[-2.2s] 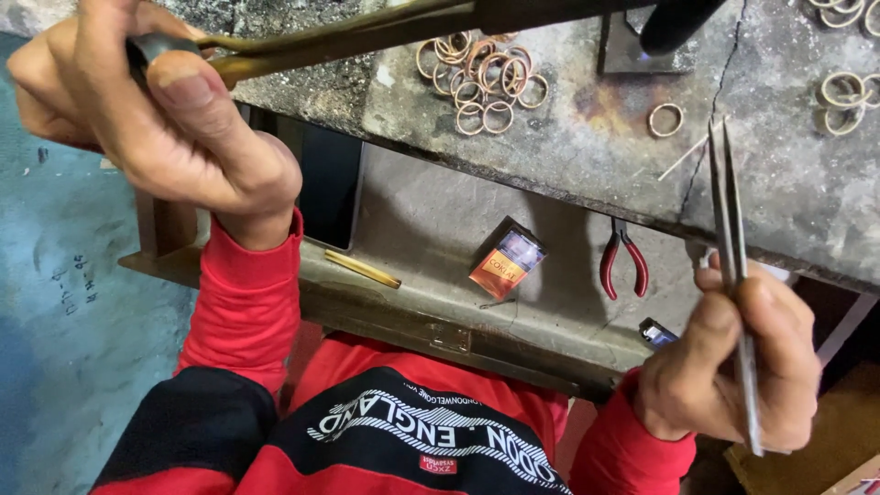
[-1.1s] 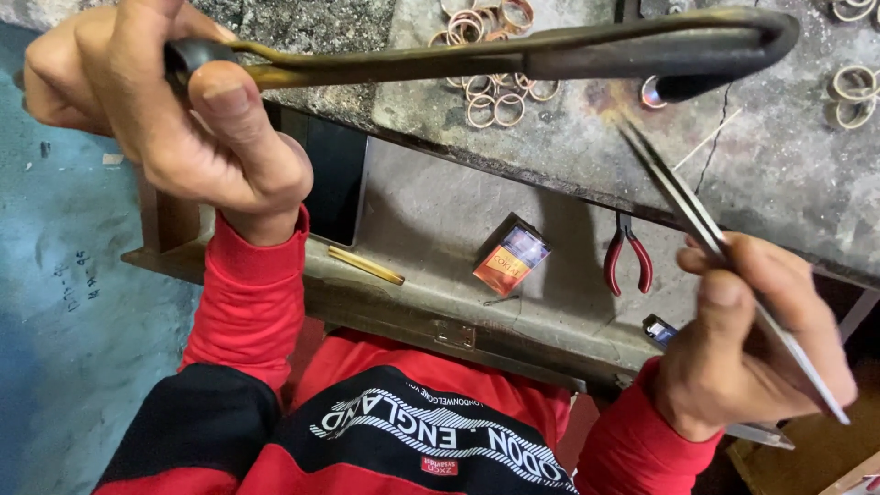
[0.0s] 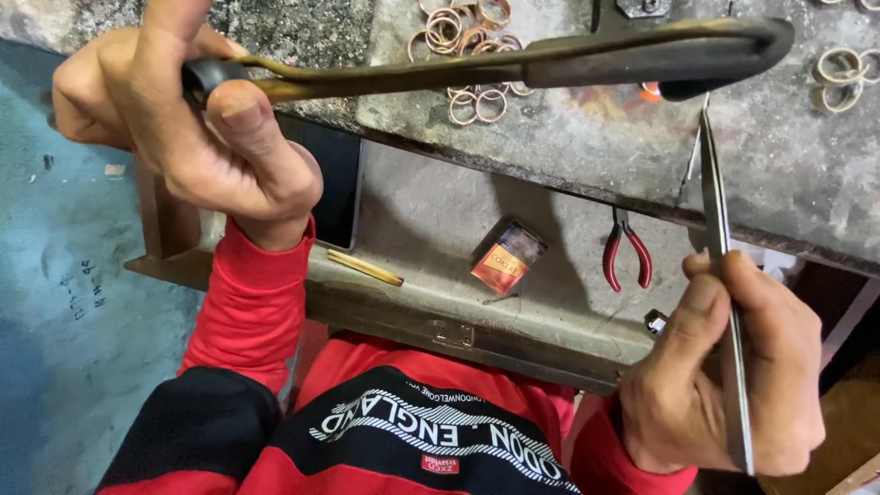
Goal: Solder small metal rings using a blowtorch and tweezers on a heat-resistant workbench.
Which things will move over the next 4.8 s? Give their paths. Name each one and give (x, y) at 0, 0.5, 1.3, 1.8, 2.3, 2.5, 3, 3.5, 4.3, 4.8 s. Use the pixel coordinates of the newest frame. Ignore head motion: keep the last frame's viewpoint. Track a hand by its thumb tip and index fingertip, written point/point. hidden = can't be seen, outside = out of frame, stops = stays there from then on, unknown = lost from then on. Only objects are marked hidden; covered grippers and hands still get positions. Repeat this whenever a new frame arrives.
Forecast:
brass blowtorch: (481, 69) (474, 63) (448, 46) (473, 68) (485, 78) (482, 82) (476, 79) (461, 82) (453, 82) (453, 82)
steel tweezers: (723, 268) (721, 261) (698, 267) (728, 263) (758, 258) (751, 252) (717, 247) (737, 243) stops
thin solder wire: (693, 148) (649, 140) (633, 147) (640, 142) (656, 158) (642, 163) (594, 154) (618, 153) stops
left hand: (230, 104)/outside (229, 101)/outside (202, 104)/outside (221, 111)/outside (230, 118)/outside (228, 115)/outside (215, 118)/outside (206, 123)/outside stops
right hand: (730, 277)/(744, 262) (736, 276)/(758, 267) (690, 285)/(727, 262) (740, 274)/(752, 254) (781, 278)/(796, 267) (773, 264)/(781, 262) (730, 246)/(739, 248) (754, 248)/(761, 250) stops

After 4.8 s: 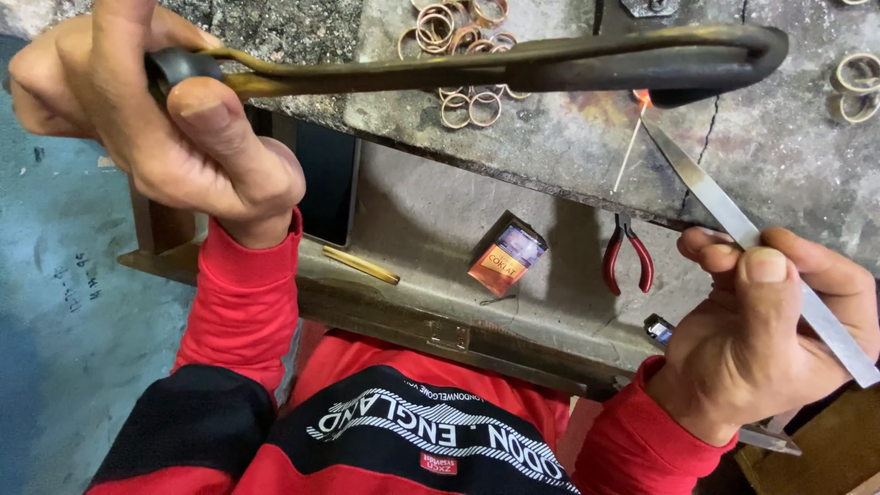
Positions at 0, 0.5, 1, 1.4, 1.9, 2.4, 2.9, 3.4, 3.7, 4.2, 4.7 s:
brass blowtorch: (461, 71) (465, 73) (464, 71) (458, 54) (405, 20) (293, 20) (393, 9) (465, 68) (465, 81) (464, 81) (421, 8)
steel tweezers: (752, 242) (756, 240) (757, 236) (792, 261) (778, 242) (783, 237) (782, 241) (778, 307) (769, 319) (759, 321) (707, 255)
small copper-colored ring: (642, 96) (642, 96) (642, 96) (642, 96) (642, 96) (664, 95) (671, 89) (714, 114) (723, 122) (722, 124) (681, 96)
thin solder wire: (628, 150) (629, 147) (631, 143) (677, 153) (744, 127) stops
left hand: (193, 112)/outside (193, 112)/outside (191, 110)/outside (178, 114)/outside (151, 95)/outside (128, 71)/outside (153, 76)/outside (195, 113)/outside (170, 118)/outside (170, 122)/outside (155, 73)/outside
right hand: (773, 253)/(781, 251) (772, 250)/(782, 250) (775, 245)/(782, 242) (816, 284)/(812, 279) (780, 249)/(812, 231) (800, 243)/(807, 243) (807, 248)/(811, 246) (828, 363)/(821, 333) (807, 404)/(821, 359) (785, 409)/(821, 383) (694, 283)/(714, 278)

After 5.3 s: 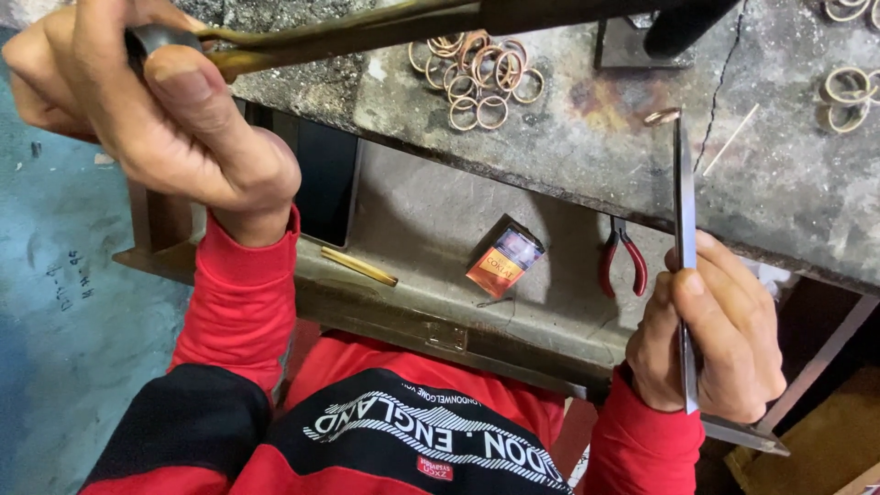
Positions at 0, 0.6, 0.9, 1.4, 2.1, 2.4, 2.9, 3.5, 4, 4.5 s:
brass blowtorch: (426, 22) (422, 22) (422, 24) (424, 21) (411, 18) (408, 17) (408, 19) (370, 17) (483, 69) (522, 134)
steel tweezers: (686, 258) (684, 256) (691, 255) (701, 244) (690, 243) (692, 241) (727, 256) (711, 289) (704, 247) (712, 243)
small copper-colored ring: (661, 117) (652, 116) (654, 116) (656, 99) (644, 99) (646, 93) (651, 91) (648, 112) (668, 98) (672, 87)
left hand: (175, 73)/outside (179, 76)/outside (173, 71)/outside (173, 71)/outside (172, 67)/outside (170, 68)/outside (178, 73)/outside (171, 113)/(103, 11) (269, 123)/(202, 22) (237, 183)/(132, 34)
right hand: (680, 285)/(685, 282) (678, 283)/(689, 284) (682, 283)/(700, 283) (690, 266)/(707, 264) (686, 269)/(692, 266) (685, 261)/(699, 258) (728, 277)/(755, 269) (703, 264)/(741, 274) (701, 255)/(726, 265) (710, 254)/(729, 253)

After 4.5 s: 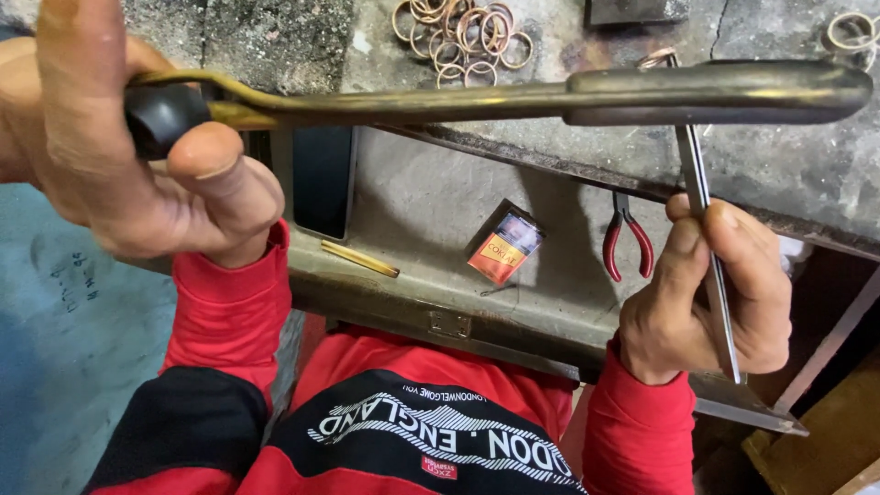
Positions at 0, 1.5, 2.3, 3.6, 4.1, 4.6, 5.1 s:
brass blowtorch: (495, 103) (480, 96) (481, 96) (477, 98) stops
left hand: (210, 160)/(94, 10) (185, 159)/(64, 6) (193, 155)/(75, 0) (199, 158)/(85, 8) (197, 153)/(82, 6) (194, 147)/(86, 8) (194, 146)/(79, 6)

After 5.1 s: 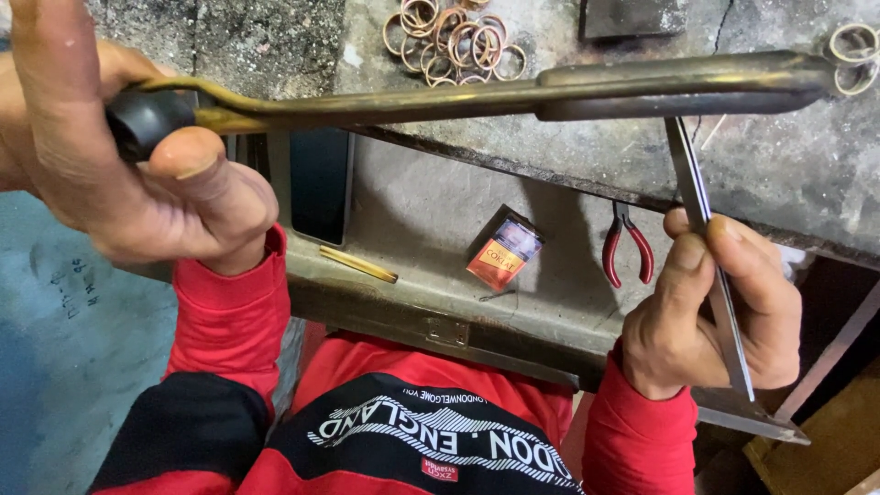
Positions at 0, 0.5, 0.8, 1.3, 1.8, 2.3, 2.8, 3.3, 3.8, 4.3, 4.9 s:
brass blowtorch: (472, 99) (470, 100) (461, 73) (156, 28) (160, 29) (173, 28) (192, 17) (194, 17) (440, 96) (455, 141) (454, 141)
steel tweezers: (704, 230) (702, 229) (701, 228) (699, 229) (693, 234) (709, 236) (764, 248) (764, 255) (772, 253) (772, 247) (773, 246)
small copper-colored ring: hidden hidden (641, 80) (643, 79) (638, 84) (653, 83) (643, 153) (646, 157) (652, 142) hidden hidden
left hand: (186, 157)/(66, 18) (182, 155)/(65, 8) (115, 169)/(16, 79) (77, 107)/outside (92, 82)/(5, 25) (100, 81)/(24, 18) (100, 65)/outside (100, 68)/outside (100, 137)/(24, 6) (117, 166)/(13, 18) (105, 164)/(9, 19)
right hand: (704, 233)/(724, 236) (703, 234)/(723, 237) (703, 237)/(726, 237) (699, 239)/(724, 240) (689, 243)/(718, 245) (707, 252)/(753, 253) (823, 268)/(788, 278) (810, 272)/(788, 277) (818, 269)/(789, 275) stops

